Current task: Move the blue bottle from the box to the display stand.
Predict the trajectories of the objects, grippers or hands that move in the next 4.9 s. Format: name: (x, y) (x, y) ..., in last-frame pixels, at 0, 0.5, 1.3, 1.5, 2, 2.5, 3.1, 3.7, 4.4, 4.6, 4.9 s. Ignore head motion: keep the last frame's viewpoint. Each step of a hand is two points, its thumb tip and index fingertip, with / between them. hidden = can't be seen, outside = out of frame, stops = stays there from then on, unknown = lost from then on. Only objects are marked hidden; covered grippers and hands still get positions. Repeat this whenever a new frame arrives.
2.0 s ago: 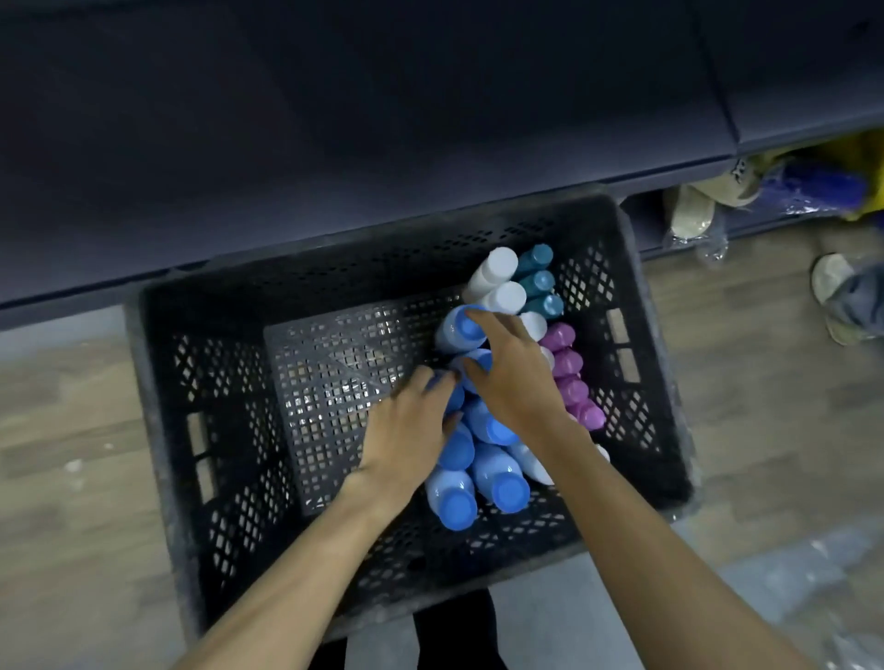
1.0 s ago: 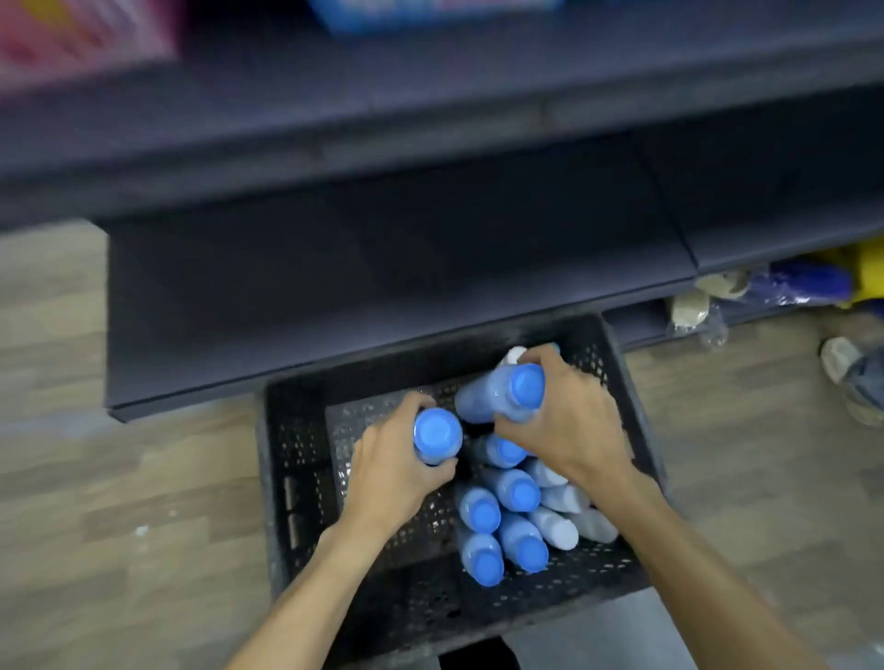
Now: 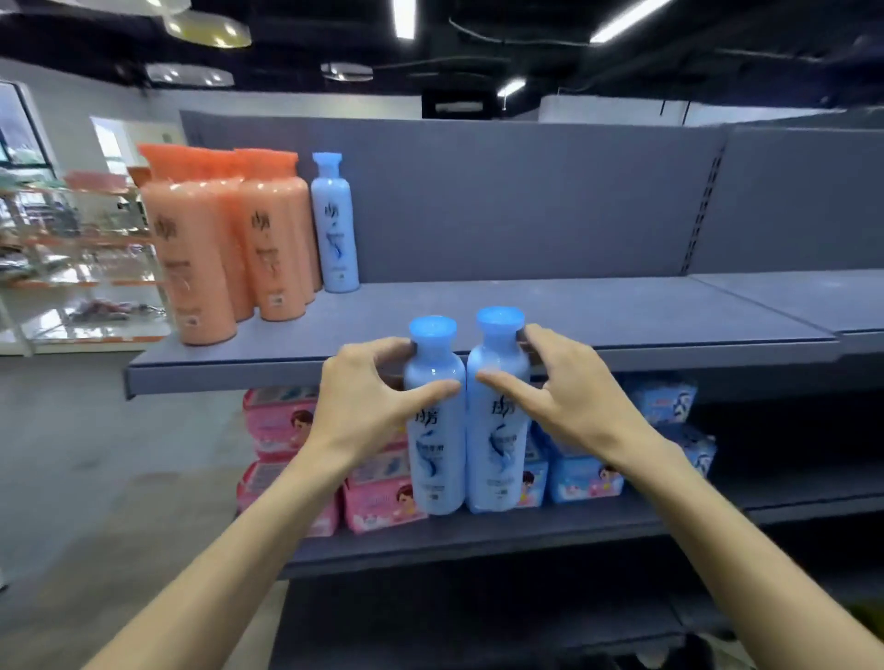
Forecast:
blue bottle: (497, 412) (465, 250) (454, 260) (444, 260) (409, 249) (388, 238) (382, 232) (376, 233) stops
blue bottle: (435, 417) (395, 259) (386, 265) (386, 263) (341, 243) (334, 237) stops
left hand: (459, 386)/(439, 354) (418, 188)/(391, 179) (408, 297)/(366, 281) (406, 305)/(360, 302) (358, 279)/(323, 273) (349, 272)/(321, 265) (343, 273)/(320, 266) (348, 278)/(325, 273) (351, 292)/(331, 274) (377, 327)/(363, 303) (420, 462)/(407, 442)
right hand: (483, 374)/(506, 362) (440, 171)/(473, 184) (437, 294)/(460, 262) (425, 300)/(450, 271) (399, 285)/(419, 267) (380, 267)/(402, 256) (373, 260)/(394, 250) (373, 267)/(396, 255) (415, 286)/(422, 272) (422, 322)/(425, 288) (455, 469)/(461, 431)

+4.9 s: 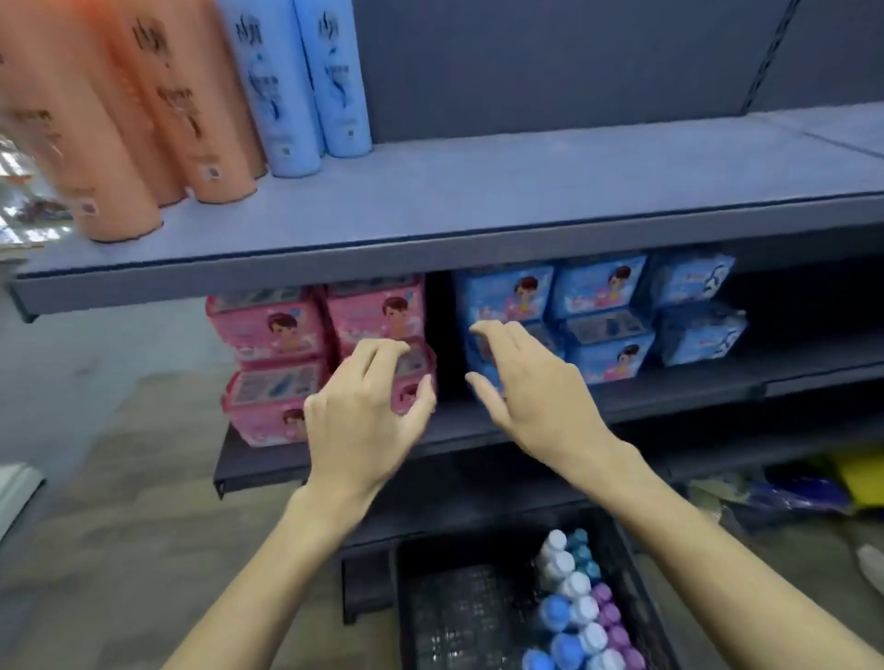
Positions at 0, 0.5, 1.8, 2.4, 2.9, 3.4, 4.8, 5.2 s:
blue bottle: (552, 612) (552, 612) (515, 580) (503, 571) (508, 569) (513, 501) (414, 57) (417, 58)
blue bottle: (536, 662) (536, 662) (478, 603) (454, 584) (451, 585) (446, 514) (286, 64) (285, 63)
left hand: (426, 372)/(408, 348) (520, 638)/(511, 608) (487, 619)/(479, 595) (463, 594)/(447, 572) (464, 598)/(445, 579) (462, 527)/(435, 504) (326, 20)/(247, 29) (356, 162)/(276, 145)
right hand: (469, 375)/(473, 329) (559, 609)/(566, 577) (518, 593)/(524, 566) (497, 579)/(512, 557) (503, 579)/(517, 556) (509, 514)/(523, 480) outside (393, 171)/(438, 107)

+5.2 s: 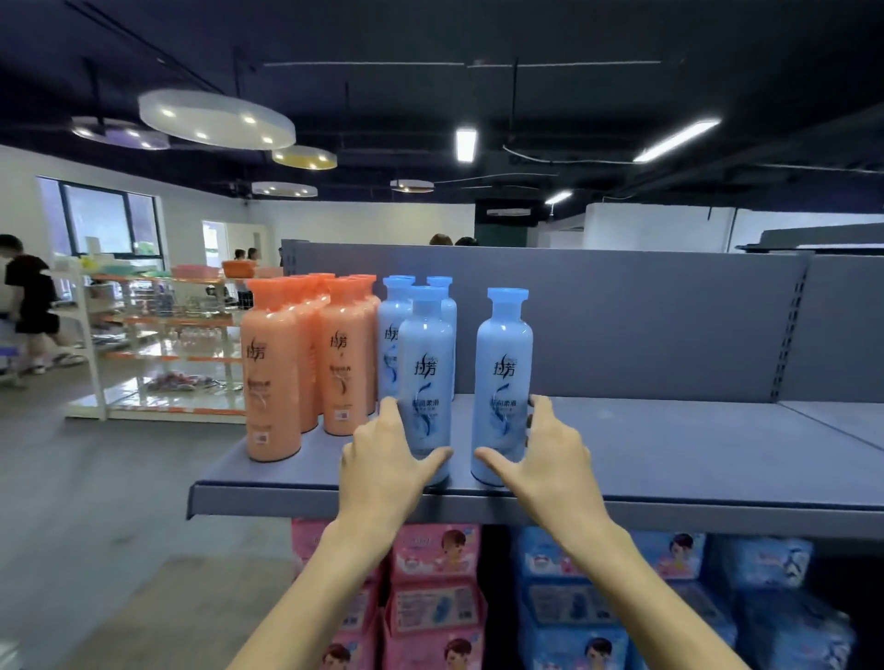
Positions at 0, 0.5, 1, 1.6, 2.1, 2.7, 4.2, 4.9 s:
blue bottle: (503, 387) (459, 366) (440, 353) stops
blue bottle: (424, 387) (398, 367) (395, 356) stops
left hand: (452, 439)/(402, 423) (419, 413)/(375, 399) (408, 403)/(376, 390) (410, 420)/(375, 402) (436, 503)/(422, 465) outside outside outside
right hand: (477, 448)/(513, 409) (445, 411)/(474, 397) (426, 392)/(452, 379) (428, 411)/(454, 391) (464, 488)/(482, 436) outside outside outside

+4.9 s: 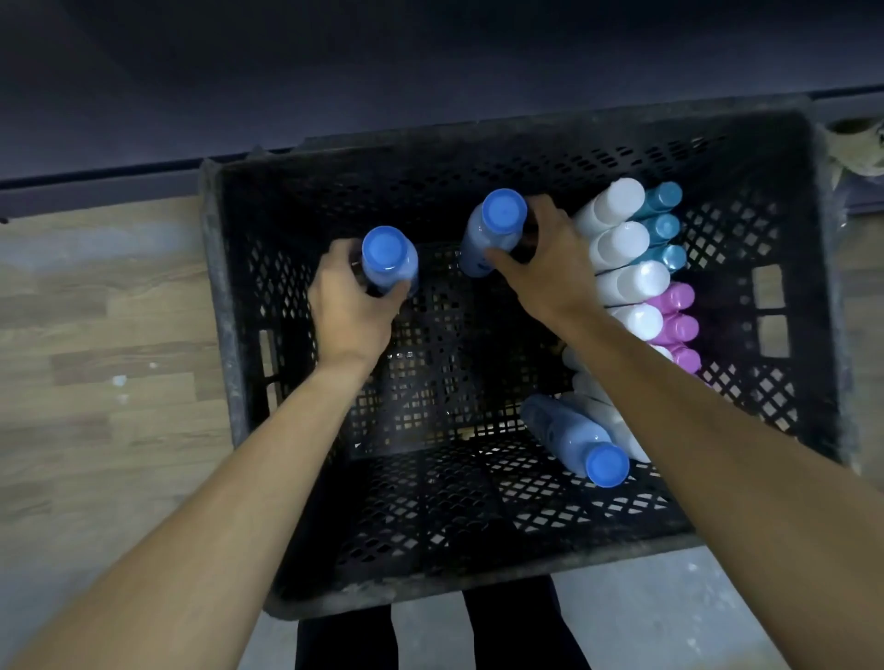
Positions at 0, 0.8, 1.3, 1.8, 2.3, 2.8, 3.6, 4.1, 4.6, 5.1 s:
left hand: (407, 280)/(370, 247) (422, 265)/(382, 238) unknown

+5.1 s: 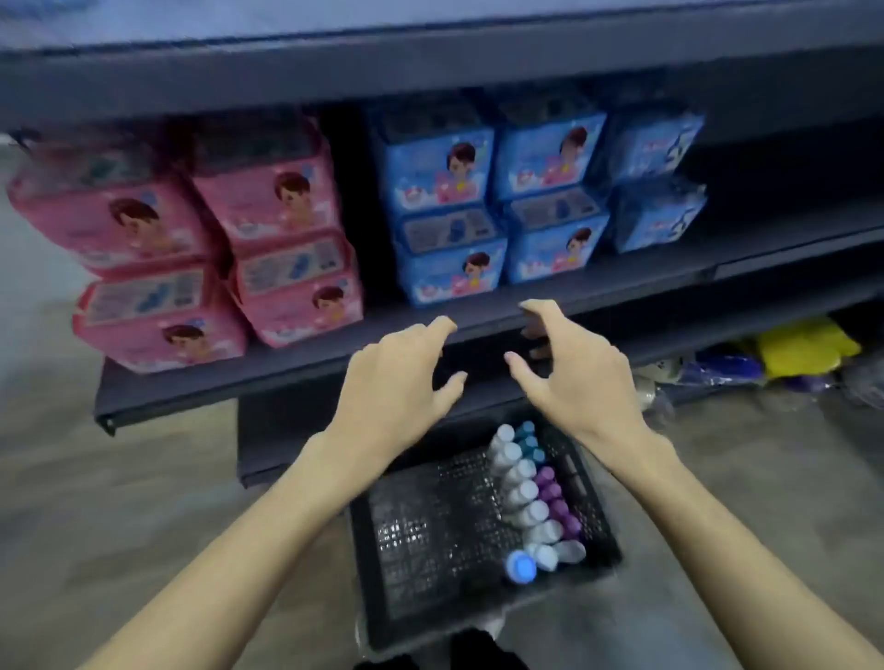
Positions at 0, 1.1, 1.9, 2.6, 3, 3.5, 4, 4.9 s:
blue bottle: (518, 565) (523, 562) (472, 545) (422, 542) (420, 533) (364, 431) (164, 122) outside
left hand: (468, 372)/(456, 326) (533, 576)/(525, 551) (479, 563)/(480, 541) (431, 561)/(414, 528) (431, 546)/(420, 516) (380, 449)/(358, 408) (138, 110)/outside unknown
right hand: (508, 354)/(521, 303) (544, 544)/(542, 521) (511, 543)/(511, 517) (477, 543)/(477, 519) (466, 534)/(467, 502) (415, 453)/(410, 407) (300, 146)/outside outside

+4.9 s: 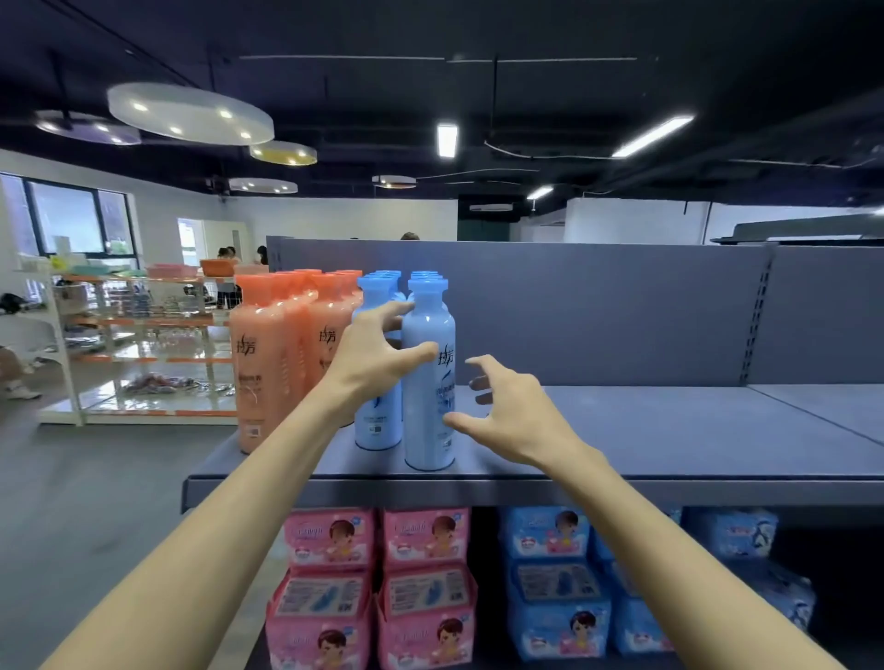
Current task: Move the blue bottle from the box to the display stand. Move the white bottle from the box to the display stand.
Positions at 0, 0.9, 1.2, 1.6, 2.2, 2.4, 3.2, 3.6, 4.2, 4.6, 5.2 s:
left hand: (439, 347)/(420, 302) (377, 386)/(377, 353) (378, 397)/(378, 362) (399, 426)/(400, 390) outside/(533, 649) outside outside outside outside outside outside
right hand: (445, 416)/(464, 362) (403, 400)/(445, 379) (401, 402)/(446, 380) (435, 449)/(465, 410) outside/(605, 649) outside outside outside outside outside outside

